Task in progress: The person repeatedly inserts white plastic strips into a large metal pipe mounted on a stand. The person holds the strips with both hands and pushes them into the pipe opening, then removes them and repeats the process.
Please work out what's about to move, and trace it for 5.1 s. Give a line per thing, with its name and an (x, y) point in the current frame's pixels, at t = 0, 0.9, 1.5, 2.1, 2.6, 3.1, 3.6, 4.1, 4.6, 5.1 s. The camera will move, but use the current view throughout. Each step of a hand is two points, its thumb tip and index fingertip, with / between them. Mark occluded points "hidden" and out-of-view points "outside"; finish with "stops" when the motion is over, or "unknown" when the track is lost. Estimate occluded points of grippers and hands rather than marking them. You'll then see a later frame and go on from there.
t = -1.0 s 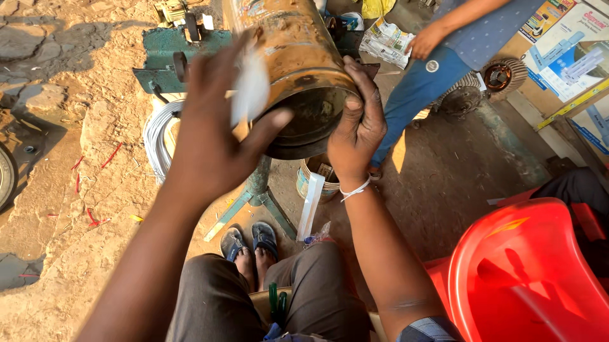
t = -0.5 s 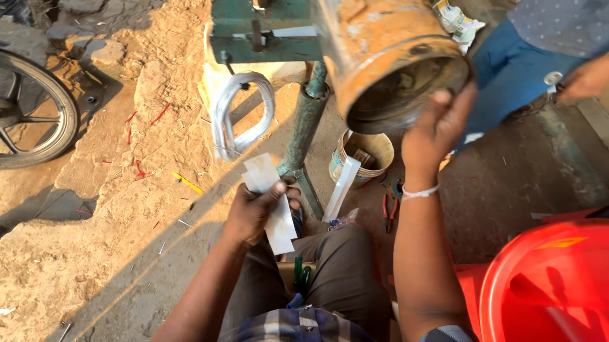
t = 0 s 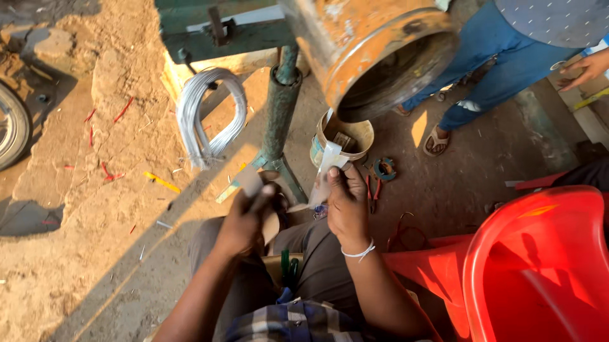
bunch of white plastic strips: (260, 198) (277, 185) (288, 198) (288, 222) (267, 174) (251, 154) outside outside outside outside
single white plastic strip: (322, 184) (314, 209) (315, 203) (308, 222) (312, 184) (312, 180) hidden hidden hidden hidden
left hand: (273, 190)/(277, 176) (303, 195)/(305, 191) (302, 206)/(301, 195) (297, 230)/(303, 216) (295, 185)/(298, 165) (292, 167)/(291, 169) outside (439, 11)/(386, 18) stops
right hand: (332, 175)/(328, 165) (308, 201)/(311, 201) (315, 209)/(312, 201) (313, 232)/(303, 219) (317, 215)/(317, 201) (318, 216)/(309, 195) (333, 127)/(315, 85) (335, 98)/(335, 97) stops

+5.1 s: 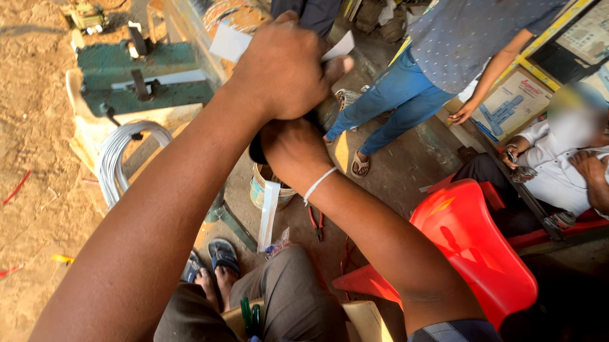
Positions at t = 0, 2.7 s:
left hand: (349, 64)/(309, 69) (279, 64)/(265, 51)
right hand: (273, 137)/(274, 137) (270, 123)/(267, 113)

